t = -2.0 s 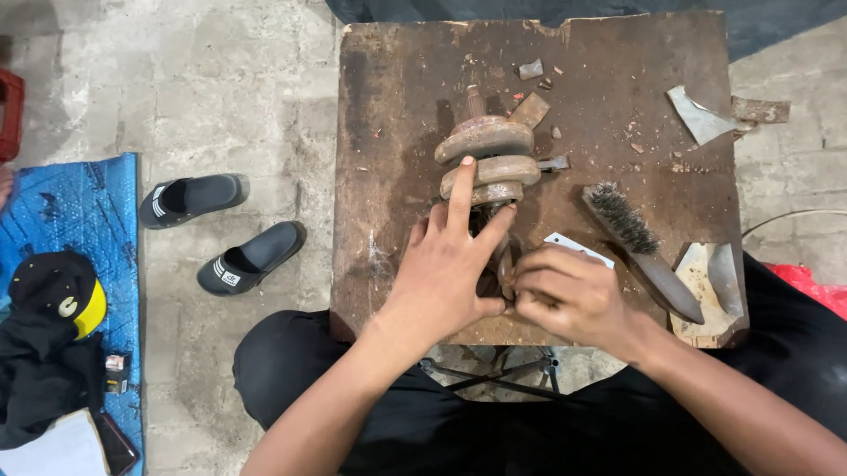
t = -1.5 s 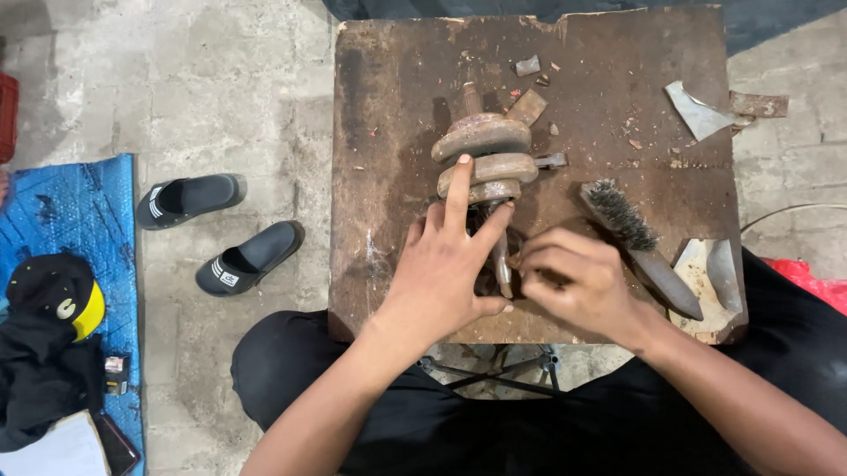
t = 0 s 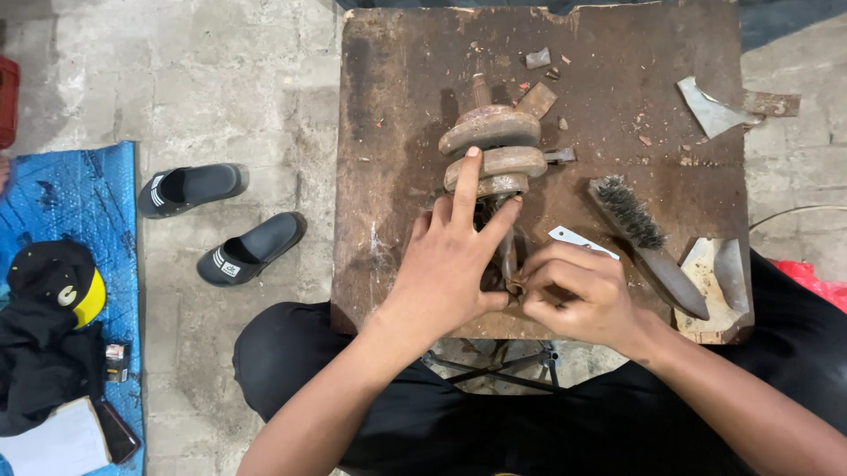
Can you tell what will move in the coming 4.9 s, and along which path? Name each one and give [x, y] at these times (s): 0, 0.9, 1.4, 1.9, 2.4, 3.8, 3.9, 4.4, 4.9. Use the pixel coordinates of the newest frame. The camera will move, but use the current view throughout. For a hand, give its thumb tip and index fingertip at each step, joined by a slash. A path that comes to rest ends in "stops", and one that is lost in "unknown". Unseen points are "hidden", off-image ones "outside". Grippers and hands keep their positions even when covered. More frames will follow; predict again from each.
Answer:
small folded piece of brown sandpaper: [519, 284] [519, 277] [513, 274] [511, 277] [513, 260] [510, 271] [513, 256] [507, 272] [532, 245]
right hand: [534, 282]/[536, 294] [528, 278]/[521, 276] [524, 275]/[518, 271] [518, 276]/[513, 272] [522, 267]/[516, 264] [512, 273]/[513, 271] [515, 262]/[519, 258] [511, 274]/[514, 276] [537, 252]/[540, 246]

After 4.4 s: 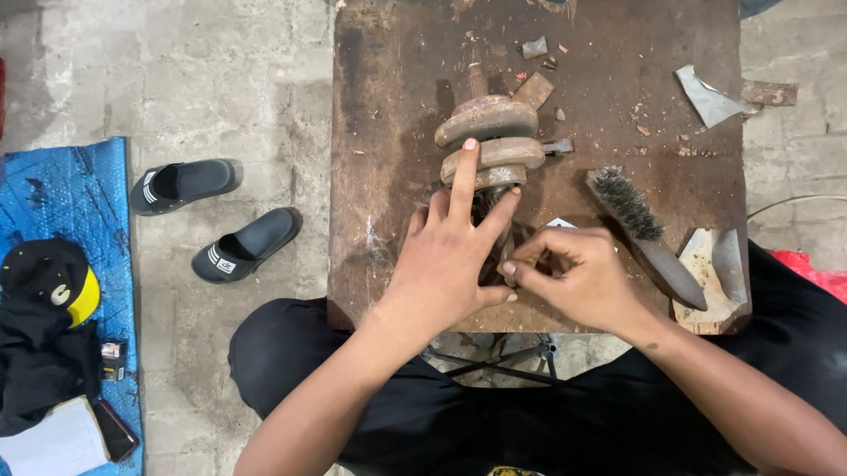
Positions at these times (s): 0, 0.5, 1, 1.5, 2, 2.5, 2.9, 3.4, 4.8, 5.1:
small folded piece of brown sandpaper: [504, 264] [529, 237] [544, 246] [559, 254] [538, 246] [544, 256] [520, 278] [511, 279] [507, 264] [509, 264]
left hand: [502, 300]/[512, 194] [491, 289]/[513, 193] [486, 273]/[513, 191] [485, 273]/[510, 194] [487, 275]/[512, 191] [488, 277]/[512, 192] [487, 279]/[514, 192] [484, 273]/[512, 193] [487, 278]/[513, 192] [487, 280]/[512, 191]
right hand: [508, 266]/[512, 268] [534, 244]/[538, 238] [528, 265]/[536, 261] [567, 264]/[560, 256] [544, 254]/[538, 252] [552, 256]/[548, 266] [532, 273]/[523, 279] [522, 282]/[516, 284] [520, 275]/[514, 267] [524, 273]/[515, 267]

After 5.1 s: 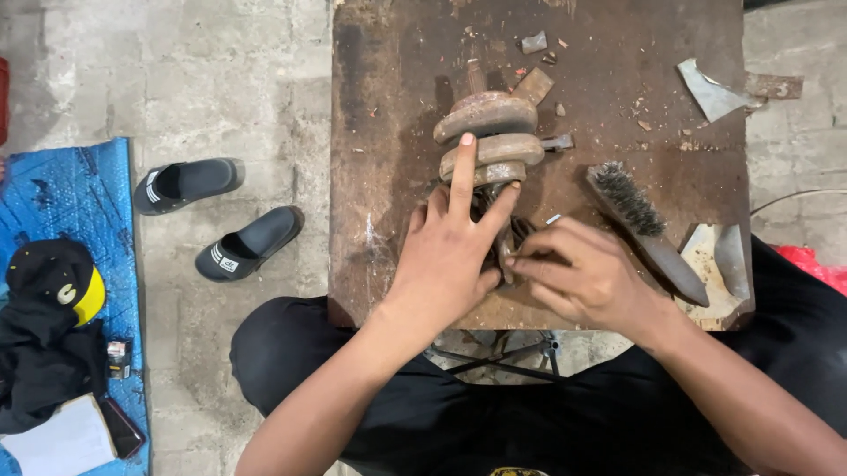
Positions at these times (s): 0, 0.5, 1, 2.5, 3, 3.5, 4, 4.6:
small folded piece of brown sandpaper: [508, 260] [502, 273] [508, 268] [512, 256] [508, 268] [506, 273] [509, 271] [512, 283]
right hand: [523, 270]/[515, 264] [524, 277]/[510, 275] [528, 270]/[514, 267] [534, 260]/[522, 257] [531, 270]/[514, 267] [522, 273]/[509, 271] [520, 276]/[511, 274] [519, 288]/[509, 279]

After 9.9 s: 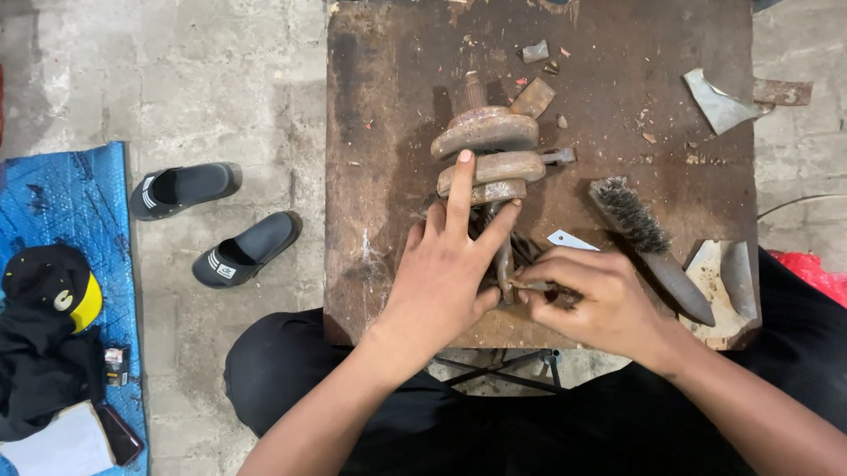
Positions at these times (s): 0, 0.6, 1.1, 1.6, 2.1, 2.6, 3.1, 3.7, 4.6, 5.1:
small folded piece of brown sandpaper: [528, 286] [526, 289] [520, 300] [514, 302] [526, 281] [518, 297] [529, 277] [525, 288] [516, 298] [526, 282]
right hand: [527, 291]/[521, 280] [526, 290]/[520, 286] [523, 302]/[517, 296] [513, 304]/[509, 300] [522, 285]/[521, 277] [521, 299]/[514, 293] [534, 279]/[530, 277] [522, 290]/[519, 284] [512, 300]/[512, 296] [519, 286]/[519, 276]

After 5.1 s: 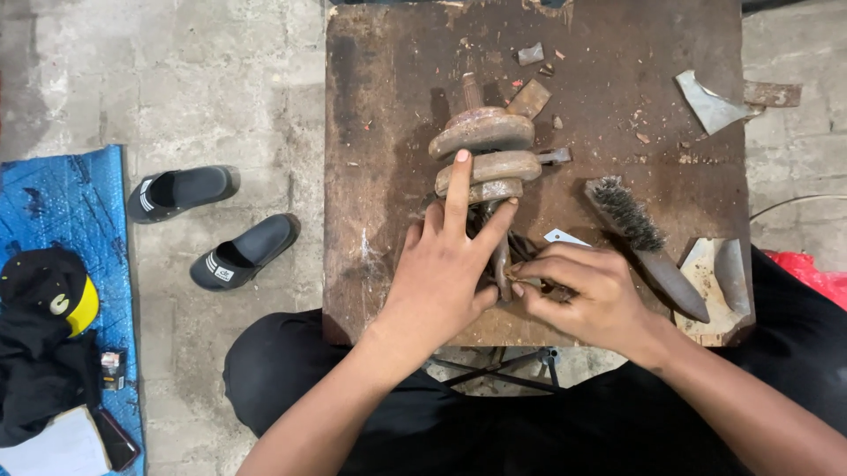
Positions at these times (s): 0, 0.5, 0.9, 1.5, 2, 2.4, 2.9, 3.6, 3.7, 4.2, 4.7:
small folded piece of brown sandpaper: [524, 279] [514, 294] [515, 295] [515, 294] [521, 281] [521, 286] [520, 279] [521, 278] [520, 288] [516, 292] [522, 284]
right hand: [517, 284]/[517, 274] [514, 297]/[510, 292] [514, 295]/[511, 291] [513, 298]/[511, 291] [518, 285]/[518, 277] [517, 290]/[513, 282] [520, 284]/[515, 281] [520, 281]/[517, 274] [514, 288]/[515, 283] [516, 292]/[509, 291] [516, 286]/[520, 279]

